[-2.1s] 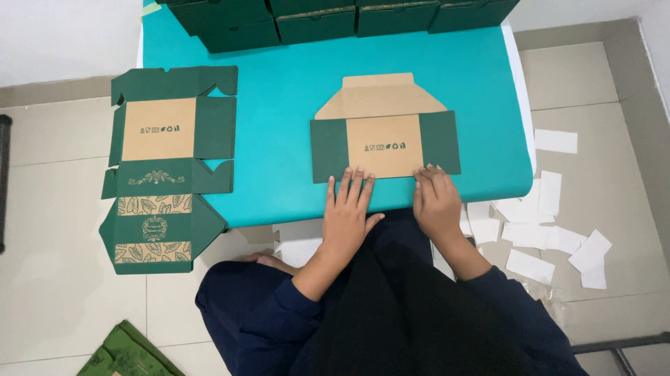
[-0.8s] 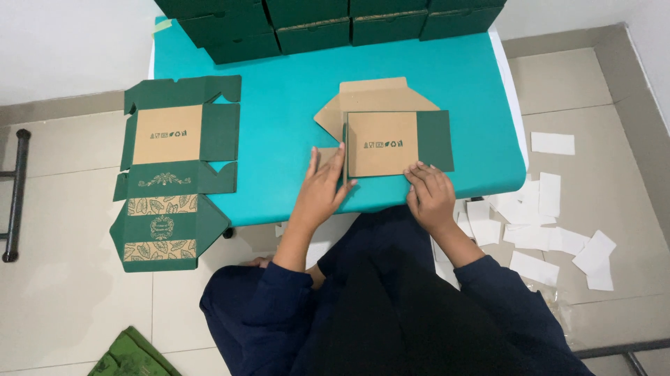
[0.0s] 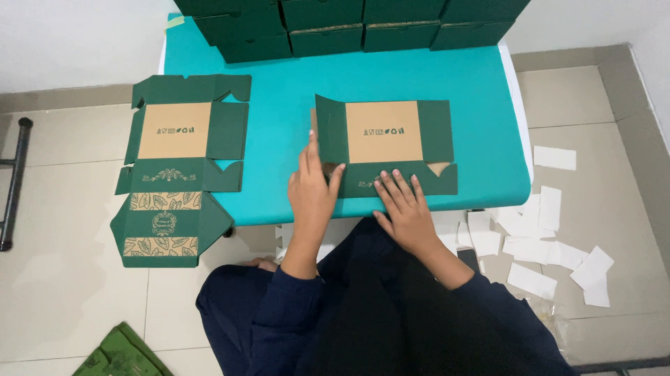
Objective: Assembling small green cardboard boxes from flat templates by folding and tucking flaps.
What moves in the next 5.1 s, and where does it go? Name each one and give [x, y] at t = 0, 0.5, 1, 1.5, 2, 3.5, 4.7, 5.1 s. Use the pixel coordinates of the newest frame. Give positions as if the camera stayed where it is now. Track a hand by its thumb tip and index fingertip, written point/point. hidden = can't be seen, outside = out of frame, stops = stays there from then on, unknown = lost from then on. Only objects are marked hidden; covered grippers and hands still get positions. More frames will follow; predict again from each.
green and brown cardboard box template: [384, 146] [388, 148] [384, 151] [388, 146] [483, 82] [402, 144] stops
left hand: [344, 166]/[311, 133] [384, 234]/[371, 189] [385, 237]/[366, 191] [384, 233]/[370, 186] [335, 193]/[316, 164] [327, 197]/[326, 179] [335, 196]/[340, 175] [331, 191]/[338, 176]
right hand: [373, 210]/[374, 182] [373, 212]/[372, 187] [420, 203]/[413, 192] [449, 134]/[459, 121] [528, 145]/[526, 118] [335, 205]/[327, 181] [364, 167]/[363, 161] [379, 183]/[368, 176]

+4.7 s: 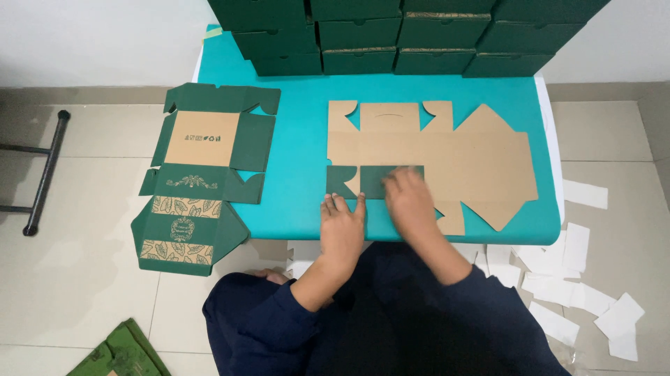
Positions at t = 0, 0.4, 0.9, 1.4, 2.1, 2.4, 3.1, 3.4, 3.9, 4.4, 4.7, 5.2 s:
green and brown cardboard box template: [427, 167] [426, 165] [429, 161] [427, 162] [429, 155] [429, 156] [429, 157] [430, 157] [392, 165] stops
left hand: [354, 215]/[361, 194] [351, 210]/[359, 195] [361, 217]/[360, 191] [361, 213]/[358, 193] [366, 207]/[360, 189] [365, 208]/[359, 189] [367, 210]/[359, 190] [369, 211]/[361, 190] [403, 258]/[403, 222] [430, 248]/[426, 204] [433, 245]/[430, 205] [422, 249]/[421, 212]
right hand: [387, 188]/[385, 182] [401, 207]/[390, 199] [422, 212]/[411, 204] [449, 236]/[445, 206] [449, 187]/[448, 180] [436, 208]/[430, 188] [458, 214]/[451, 192] [491, 213]/[492, 196] [447, 220]/[437, 212] [452, 207]/[463, 185] [436, 215]/[446, 187] [493, 191]/[478, 180]

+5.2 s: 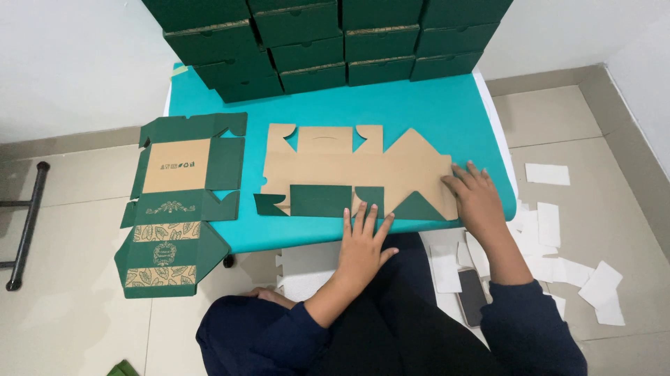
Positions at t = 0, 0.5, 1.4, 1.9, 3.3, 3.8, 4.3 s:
green and brown cardboard box template: [358, 178] [383, 187] [377, 174] [378, 175] [393, 177] stops
left hand: [397, 250]/[392, 215] [349, 249]/[350, 234] [348, 254]/[362, 244] [348, 251]/[360, 242] [308, 209]/[305, 208] [316, 223]/[311, 207] [321, 224]/[307, 205]
right hand: [456, 187]/[442, 178] [416, 271]/[409, 263] [377, 254]/[362, 243] [402, 245]/[391, 228] [331, 195]/[332, 193] [343, 214]/[342, 202] [345, 235]/[343, 209]

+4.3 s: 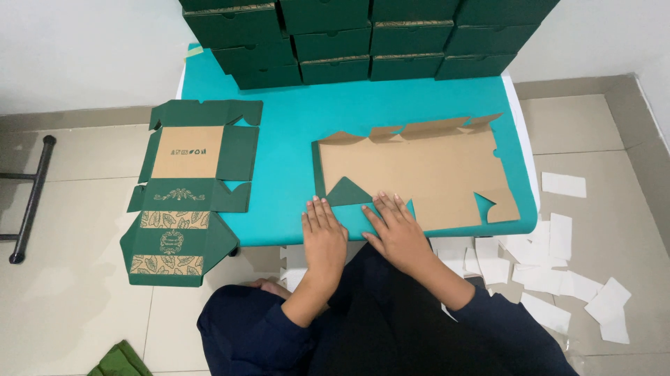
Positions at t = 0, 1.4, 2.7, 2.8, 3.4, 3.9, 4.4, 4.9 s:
green and brown cardboard box template: [414, 175] [413, 174] [395, 176] [393, 177] [392, 174] stops
left hand: [337, 219]/[324, 199] [353, 226]/[335, 200] [378, 237]/[359, 201] [376, 238]/[357, 203] [396, 250]/[377, 209] [401, 243]/[391, 205] stops
right hand: [363, 232]/[363, 205] [378, 212]/[383, 196] [419, 236]/[412, 220] [424, 224]/[418, 212] [422, 193]/[427, 184] [400, 218]/[397, 207] [430, 229]/[433, 208] [487, 225]/[490, 197]

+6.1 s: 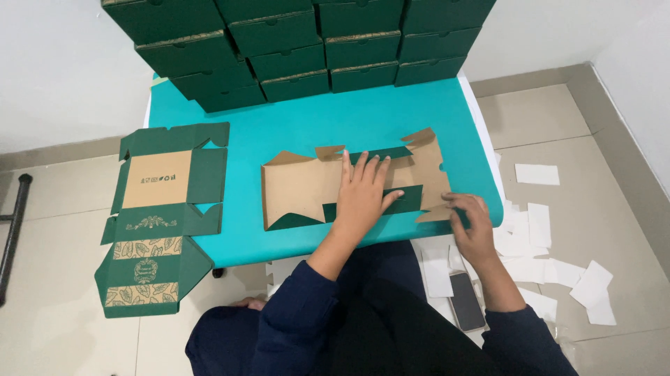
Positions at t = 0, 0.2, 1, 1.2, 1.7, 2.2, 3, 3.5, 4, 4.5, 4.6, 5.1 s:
green and brown cardboard box template: [356, 188] [347, 185] [337, 180] [336, 181] [334, 181] [335, 182] [344, 171] [354, 164] [354, 161] [347, 149] [345, 145] [382, 121]
left hand: [404, 192]/[388, 159] [394, 199]/[385, 162] [367, 201]/[373, 193] [372, 201]/[375, 193] [379, 206]/[375, 190] [317, 215]/[310, 203] [357, 200]/[357, 197] [379, 203]/[377, 200] [370, 206]/[371, 203] [364, 209]/[337, 170] [371, 219]/[341, 172] [343, 162]/[343, 149]
right hand: [451, 210]/[447, 207] [422, 200]/[420, 194] [409, 195]/[404, 190] [394, 199]/[385, 192] [389, 205]/[388, 192] [388, 203]/[388, 190] [389, 205]/[388, 191] [394, 203]/[388, 194] [441, 180]/[437, 160] [389, 222]/[373, 195] [392, 198]/[378, 174] [378, 155]/[375, 148]

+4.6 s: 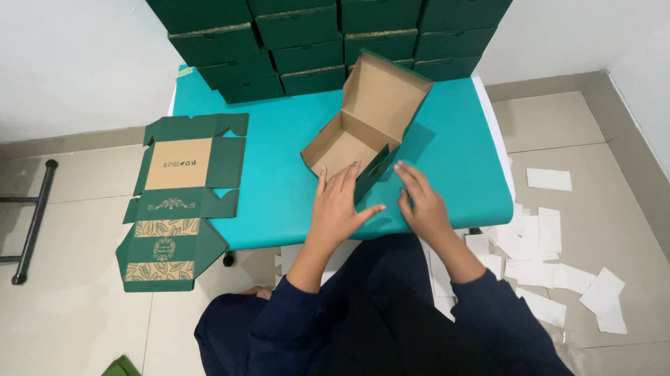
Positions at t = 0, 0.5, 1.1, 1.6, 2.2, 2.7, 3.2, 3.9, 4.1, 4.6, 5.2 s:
green and brown cardboard box template: [364, 136] [400, 117] [406, 110] [405, 110] [401, 110] [399, 109] [398, 108] [387, 121] [379, 136] [364, 140] [362, 134]
left hand: [385, 208]/[359, 162] [360, 155]/[360, 143] [369, 151]/[374, 140] [369, 150]/[375, 143] [370, 151]/[373, 146] [365, 148]/[377, 141] [375, 152]/[373, 146] [319, 108]/[320, 95] [341, 126]/[336, 103] [329, 127]/[337, 123] [324, 123]/[331, 123]
right hand: [406, 190]/[394, 165] [394, 150]/[392, 143] [406, 139]/[402, 135] [409, 139]/[397, 135] [396, 143]/[386, 139] [392, 144]/[384, 138] [392, 145]/[383, 138] [409, 147]/[406, 156] [408, 149]/[402, 162] [430, 151]/[419, 149] [455, 149]/[431, 151]

